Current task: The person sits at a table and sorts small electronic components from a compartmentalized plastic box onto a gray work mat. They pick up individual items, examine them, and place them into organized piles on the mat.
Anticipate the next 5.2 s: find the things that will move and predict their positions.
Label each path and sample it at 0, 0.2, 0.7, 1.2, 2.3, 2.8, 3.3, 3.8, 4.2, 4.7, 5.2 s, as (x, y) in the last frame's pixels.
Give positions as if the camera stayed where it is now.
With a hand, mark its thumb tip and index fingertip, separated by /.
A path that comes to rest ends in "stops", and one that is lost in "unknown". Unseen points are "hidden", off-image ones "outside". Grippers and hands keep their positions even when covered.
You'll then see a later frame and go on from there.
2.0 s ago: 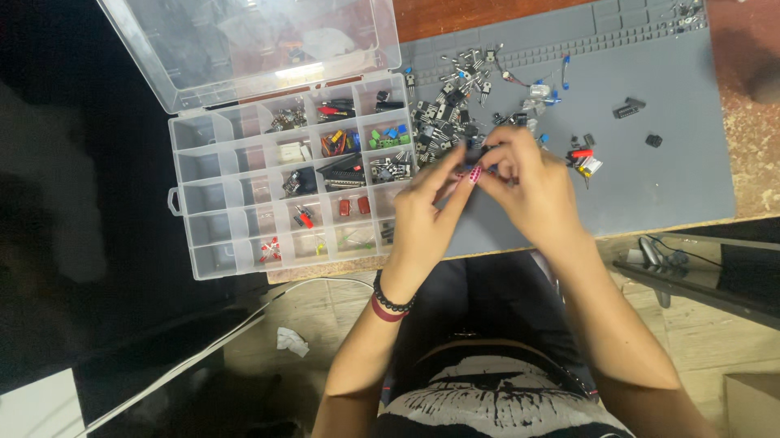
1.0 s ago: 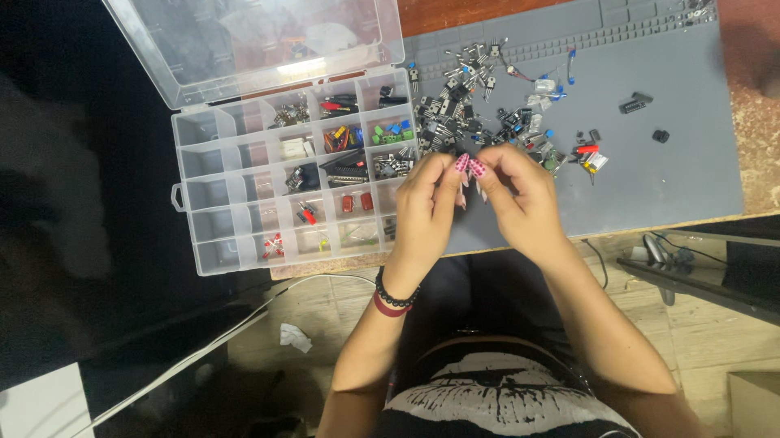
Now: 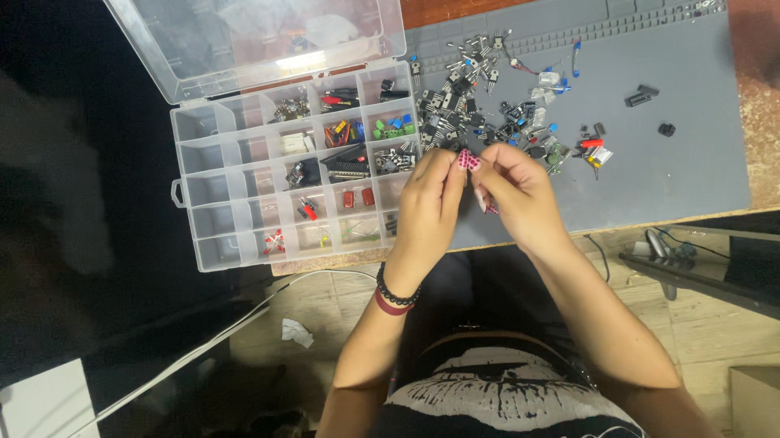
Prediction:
blue LED with wire legs: (467, 159) (467, 159) (460, 168) (470, 169) (469, 166) (465, 172) (469, 165) (512, 134) (512, 148) (502, 163) (493, 163)
left hand: (459, 159)/(460, 179) (459, 161)/(460, 182) (448, 159)/(451, 195) (457, 164)/(466, 200) (461, 169)/(479, 194) (458, 173)/(474, 190) (460, 168)/(470, 197) (445, 163)/(462, 189) (455, 170)/(463, 156) (497, 182)/(505, 169) (484, 193)/(499, 157)
right hand: (474, 163)/(476, 182) (474, 158)/(479, 181) (478, 170)/(477, 159) (482, 162)/(474, 171) (471, 172)/(477, 169) (462, 175)/(470, 163) (476, 166)/(483, 159) (516, 142)/(508, 148) (520, 156)/(496, 174) (504, 164)/(483, 189) (498, 162)/(486, 197)

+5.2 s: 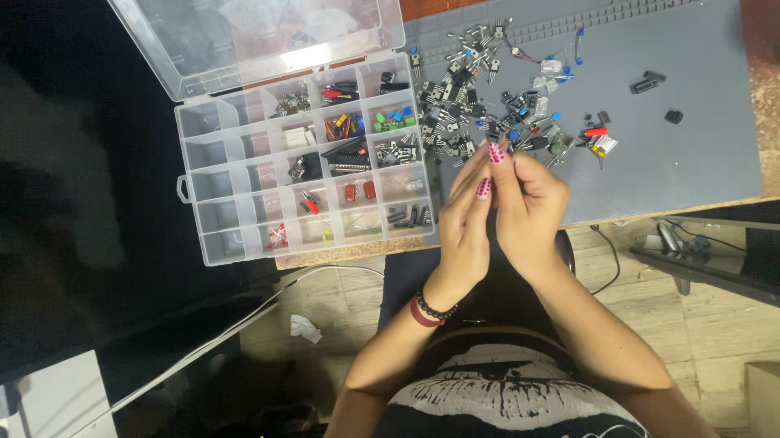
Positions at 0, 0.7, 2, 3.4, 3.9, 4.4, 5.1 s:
blue LED with wire legs: (494, 153) (490, 158) (505, 167) (503, 148) (502, 155) (486, 174) (473, 167)
left hand: (484, 184)/(499, 148) (494, 168)/(491, 153) (489, 171)/(501, 174) (481, 175)/(482, 151) (497, 175)/(501, 162) (462, 169)/(467, 186) (451, 174)/(456, 166)
right hand: (498, 153)/(488, 189) (509, 155)/(484, 184) (526, 166)/(496, 185) (511, 157)/(489, 182) (509, 166)/(491, 204) (510, 164)/(490, 200) (493, 164)/(472, 199)

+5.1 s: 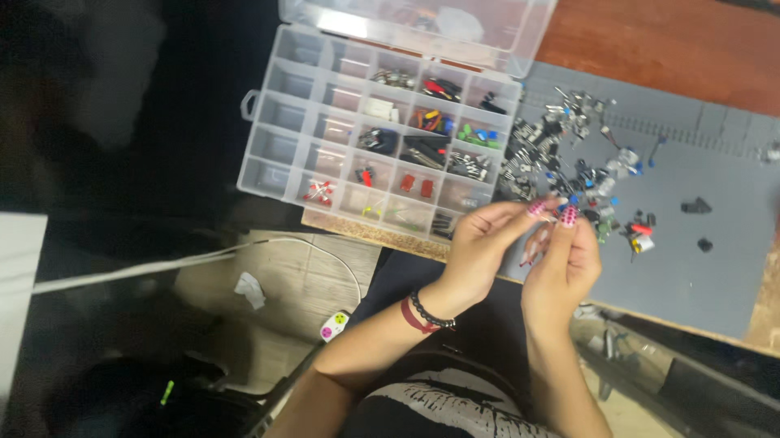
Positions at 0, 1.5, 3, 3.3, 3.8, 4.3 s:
blue LED with wire legs: (556, 213) (563, 223) (404, 190) (460, 207) (534, 218) (534, 219)
left hand: (537, 211)/(541, 206) (551, 230)/(557, 217) (398, 186)/(397, 175) (454, 205)/(453, 187) (536, 225)/(536, 214) (534, 227)/(531, 213)
right hand: (574, 216)/(539, 241) (584, 228)/(568, 243) (579, 221)/(572, 239) (556, 224)/(550, 227) (532, 219)/(532, 210) (533, 220)/(534, 215)

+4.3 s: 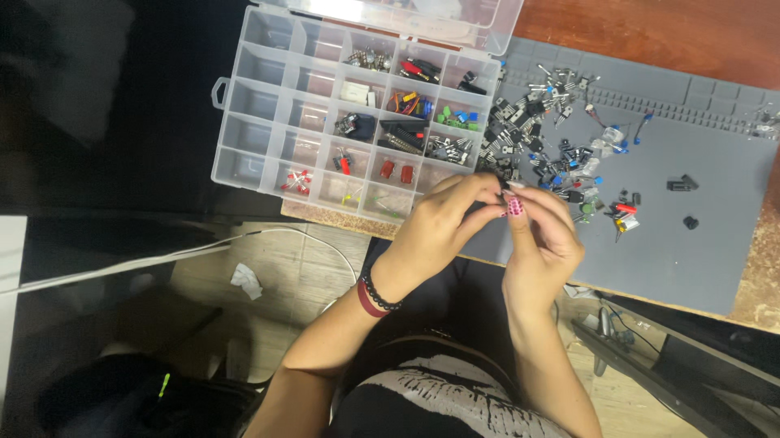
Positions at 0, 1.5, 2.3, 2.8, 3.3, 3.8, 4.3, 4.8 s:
blue LED with wire legs: (503, 198) hidden (337, 111) stops
blue LED with wire legs: (645, 120) (645, 120) (634, 130) (627, 136) (626, 151) (539, 180) (529, 188) (533, 184)
left hand: (507, 208)/(504, 192) (330, 91)/(323, 74) (565, 209)/(573, 206) (558, 212)/(566, 209) (551, 201)/(560, 190) (532, 175)/(528, 169) (521, 170)/(515, 195) (528, 180)/(528, 198)
right hand: (509, 201)/(509, 195) (601, 181)/(610, 181) (632, 138)/(641, 144) (641, 143)/(645, 148) (634, 153)/(649, 151) (544, 179)/(561, 165) (567, 184)/(556, 181) (541, 186)/(516, 211)

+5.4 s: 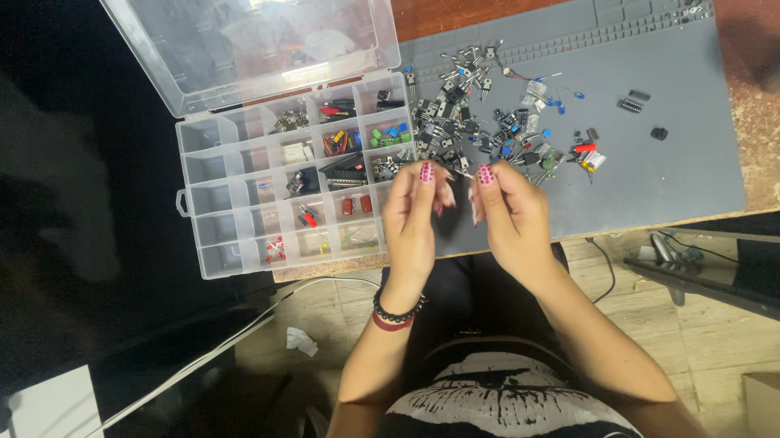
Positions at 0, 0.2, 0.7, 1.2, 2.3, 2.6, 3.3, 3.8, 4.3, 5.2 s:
blue LED with wire legs: (469, 175) (472, 174) (475, 176) (480, 173) (477, 191) (483, 186) (471, 199) (472, 183) (474, 183) (475, 191)
left hand: (424, 171)/(444, 170) (452, 182)/(452, 162) (469, 178)/(472, 160) (445, 178)/(472, 168) (476, 189)/(483, 165) (473, 191)/(488, 177) (483, 213)/(446, 148) (463, 193)/(474, 190) (468, 192)/(474, 185) (459, 191)/(469, 210)
right hand: (487, 171)/(472, 202) (490, 172)/(474, 199) (484, 180)/(475, 203) (490, 175)/(476, 211) (477, 184)/(492, 210) (484, 180)/(477, 209) (481, 186)/(478, 183) (483, 178)/(485, 174) (489, 174)/(487, 180) (501, 170)/(484, 191)

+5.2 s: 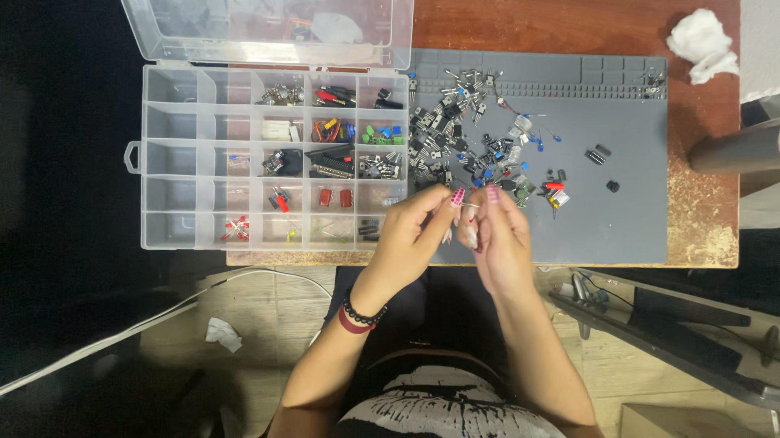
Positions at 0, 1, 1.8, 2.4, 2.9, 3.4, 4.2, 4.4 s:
blue LED with wire legs: (470, 204) (455, 204) (453, 204) (452, 209) (459, 218) (456, 212) stops
left hand: (453, 201)/(458, 221) (450, 197)/(441, 235) (443, 199)/(448, 220) (460, 214)/(459, 204) (463, 224)/(470, 211) (464, 226)/(476, 216) (460, 226)/(468, 220) (461, 217)/(471, 215)
right hand: (491, 190)/(471, 206) (481, 215)/(458, 205) (482, 211)/(469, 212) (467, 216)/(455, 219) (463, 212)/(470, 193) (460, 213)/(461, 203) stops

